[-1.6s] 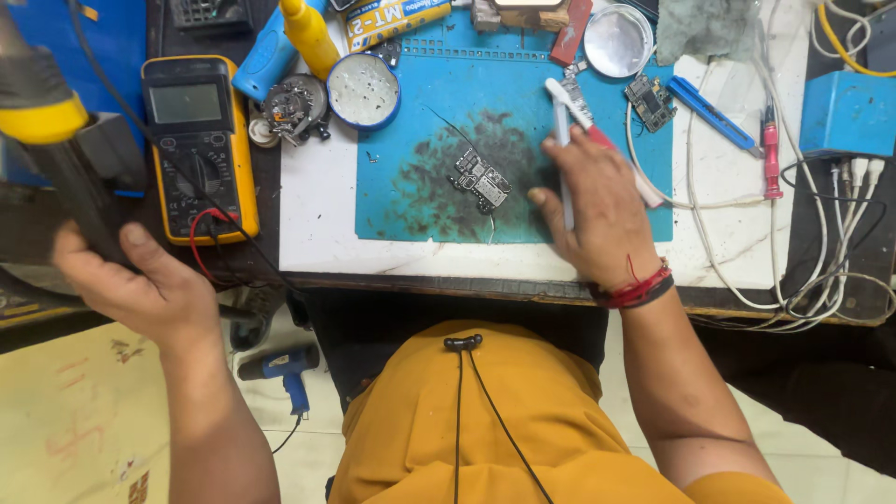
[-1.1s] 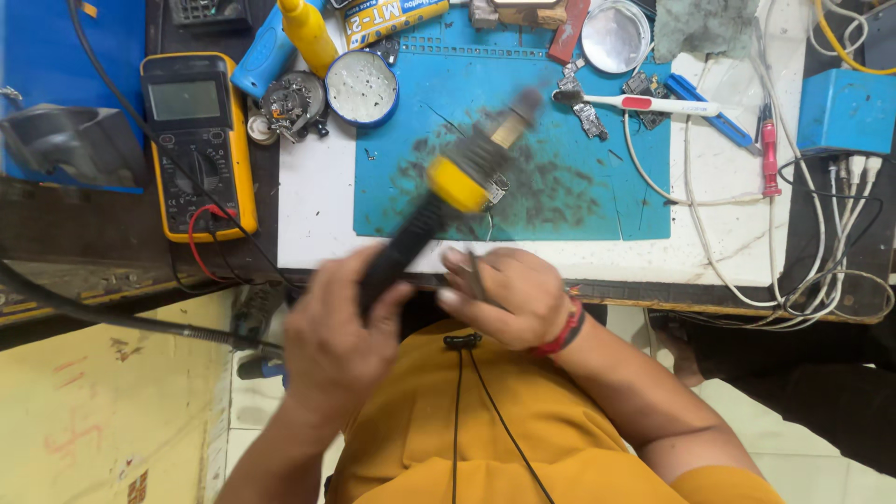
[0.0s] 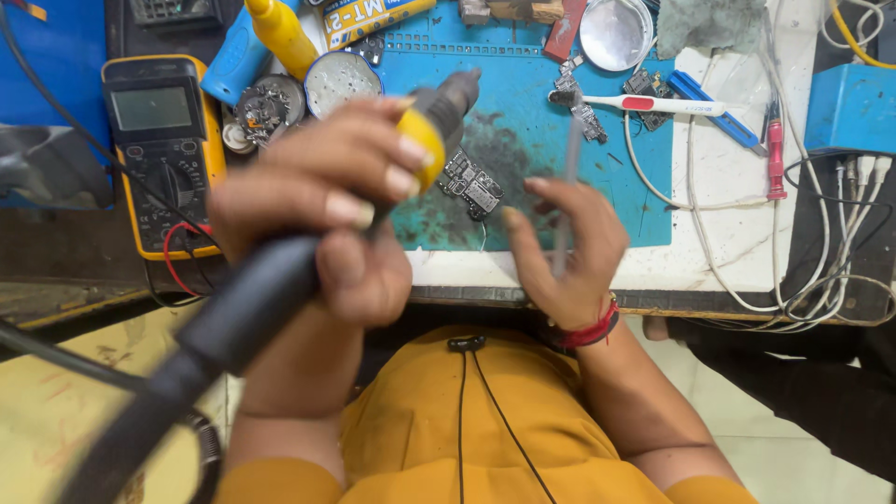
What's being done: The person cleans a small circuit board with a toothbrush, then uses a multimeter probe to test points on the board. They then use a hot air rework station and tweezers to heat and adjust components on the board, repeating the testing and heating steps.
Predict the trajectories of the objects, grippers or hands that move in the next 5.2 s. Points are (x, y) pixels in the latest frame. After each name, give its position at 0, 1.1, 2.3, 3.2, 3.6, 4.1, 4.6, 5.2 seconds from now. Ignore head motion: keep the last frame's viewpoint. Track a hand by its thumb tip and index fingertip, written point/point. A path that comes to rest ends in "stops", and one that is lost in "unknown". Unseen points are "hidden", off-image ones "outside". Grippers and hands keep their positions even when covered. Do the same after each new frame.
black and yellow hot air gun: (367, 189) (373, 49) (374, 49) (378, 47) stops
metal tweezers: (567, 196) (587, 180) (531, 190) stops
left hand: (347, 245)/(340, 193) outside/(411, 18) outside/(416, 31) outside/(415, 27) outside/(419, 29) outside/(423, 32) outside/(423, 38) outside/(431, 38)
right hand: (505, 221)/(535, 193) (551, 166)/(556, 147) (497, 183)/(501, 163) (495, 183)/(500, 163) unknown

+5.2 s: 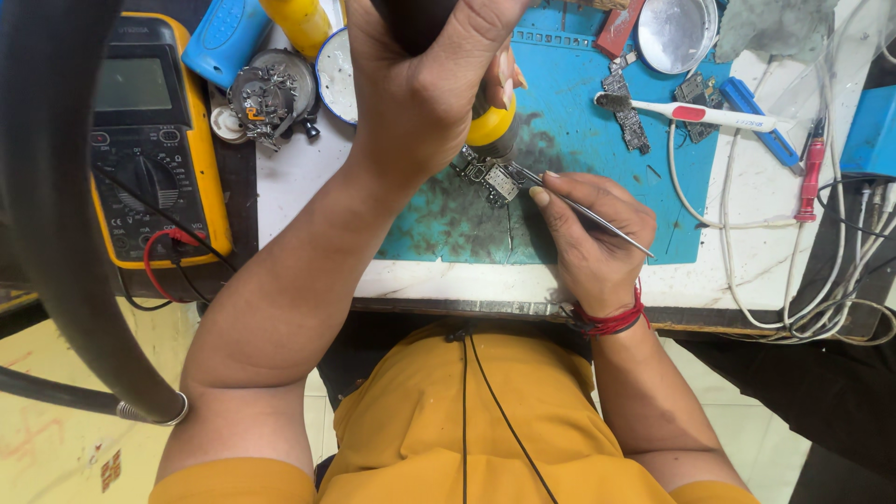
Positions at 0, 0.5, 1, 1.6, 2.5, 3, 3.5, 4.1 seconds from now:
metal tweezers: (581, 210) (580, 211) (602, 204) (587, 212) stops
left hand: outside/(516, 49) outside/(506, 46) outside/(504, 44) outside/(503, 44) outside/(504, 40) outside/(506, 37) outside/(503, 38) outside/(494, 45)
right hand: (540, 196)/(549, 175) (540, 197)/(549, 177) (562, 189)/(579, 170) (553, 198)/(565, 188) (550, 198)/(561, 189) stops

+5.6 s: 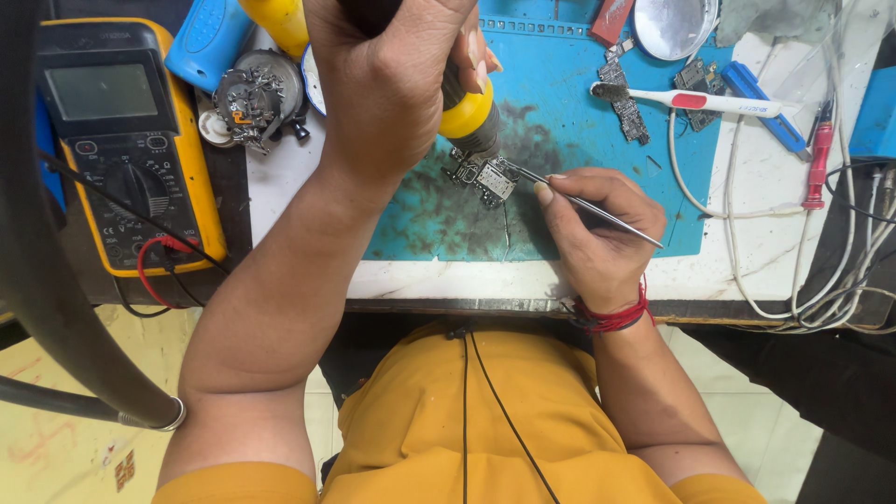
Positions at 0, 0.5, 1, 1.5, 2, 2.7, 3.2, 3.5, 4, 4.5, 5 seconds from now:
black and yellow hot air gun: (423, 59) (420, 59) (420, 60) (419, 63) (412, 66) outside outside (5, 266) stops
metal tweezers: (584, 204) (597, 190) (583, 201) (579, 203) (583, 202) (586, 213) (589, 215) (599, 228) (554, 327) (398, 239) (386, 233)
left hand: outside/(473, 38) outside/(473, 30) outside/(471, 39) outside/(475, 47) outside/(462, 55) outside outside/(31, 260) (323, 288)/(306, 257) (513, 297)/(532, 283) (452, 234)/(438, 216) (450, 238)/(435, 212)
right hand: (547, 192)/(557, 182) (561, 174)/(574, 165) (546, 191)/(561, 173) (544, 191)/(558, 177) (547, 190)/(559, 177) (549, 200)/(563, 184) (554, 204)/(567, 188) (557, 212)/(574, 198) (573, 305)/(597, 291) (861, 231)/outside (812, 203)/(843, 194)

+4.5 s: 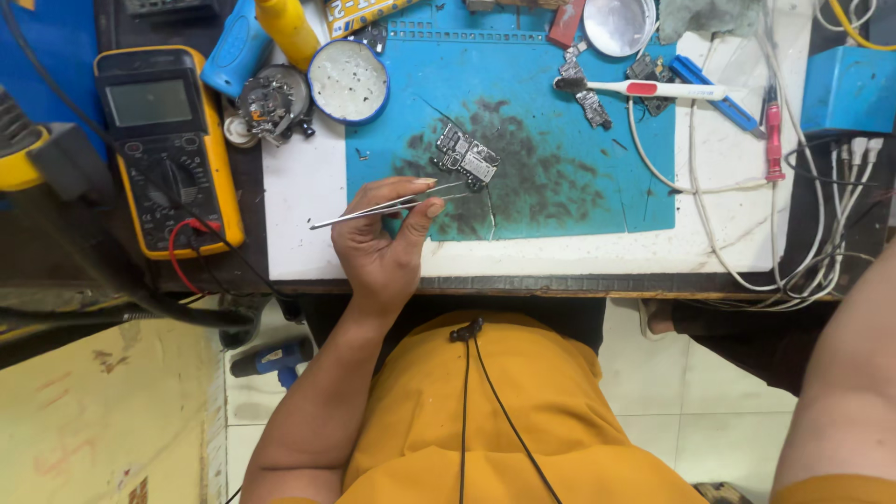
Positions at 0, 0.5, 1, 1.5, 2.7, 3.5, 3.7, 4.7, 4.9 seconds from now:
metal tweezers: (388, 207) (376, 201) (360, 178) (390, 177) (412, 189) stops
green-handled soldering iron: hidden hidden (661, 176) (669, 53) (572, 185) stops
left hand: (436, 202)/(422, 185) (433, 204)/(418, 181) (410, 180)/(397, 162) (444, 169)/(433, 160) (454, 173)/(443, 160) stops
right hand: (809, 180)/(843, 169) (752, 150)/(779, 142) (653, 163)/(684, 160) (644, 33)/(652, 32) (548, 162)/(551, 171) stops

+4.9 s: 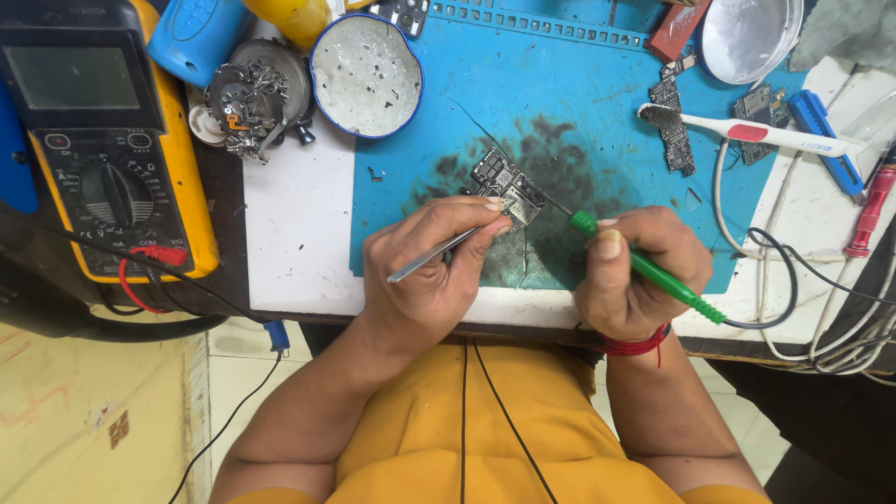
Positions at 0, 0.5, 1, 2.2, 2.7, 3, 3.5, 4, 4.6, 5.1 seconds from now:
green-handled soldering iron: (636, 260) (652, 238) stops
right hand: (614, 228)/(613, 230) (622, 198)/(624, 208) (618, 196)/(624, 205) stops

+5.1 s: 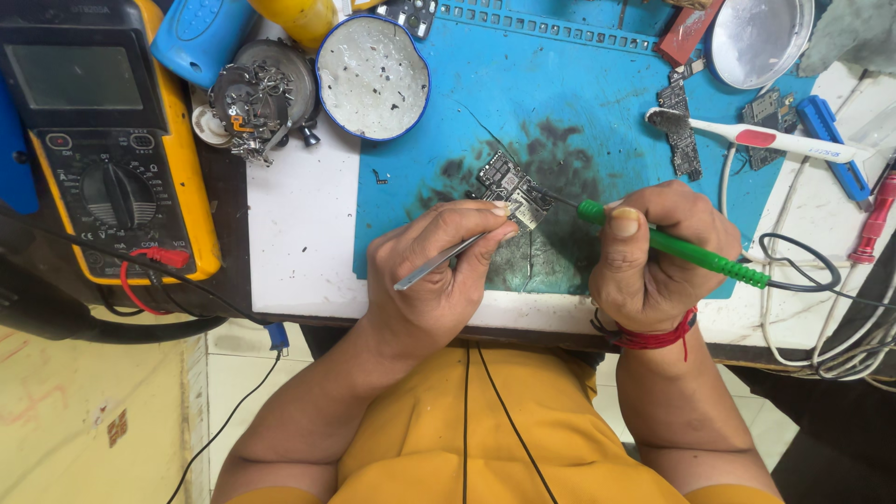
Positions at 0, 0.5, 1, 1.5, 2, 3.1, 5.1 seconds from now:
green-handled soldering iron: (658, 241) (656, 241) (653, 240) (655, 242) (653, 241) (655, 243) outside
left hand: (507, 225)/(496, 217) (507, 225)/(496, 217) (507, 225)/(495, 216) (507, 226)/(496, 219) (506, 226)/(495, 218) (506, 226)/(495, 218) (521, 244)/(511, 225)
right hand: (624, 201)/(630, 213) (623, 202)/(628, 212) (622, 203)/(626, 212) (622, 203)/(626, 213) (622, 204)/(625, 215) (627, 205)/(628, 213) outside

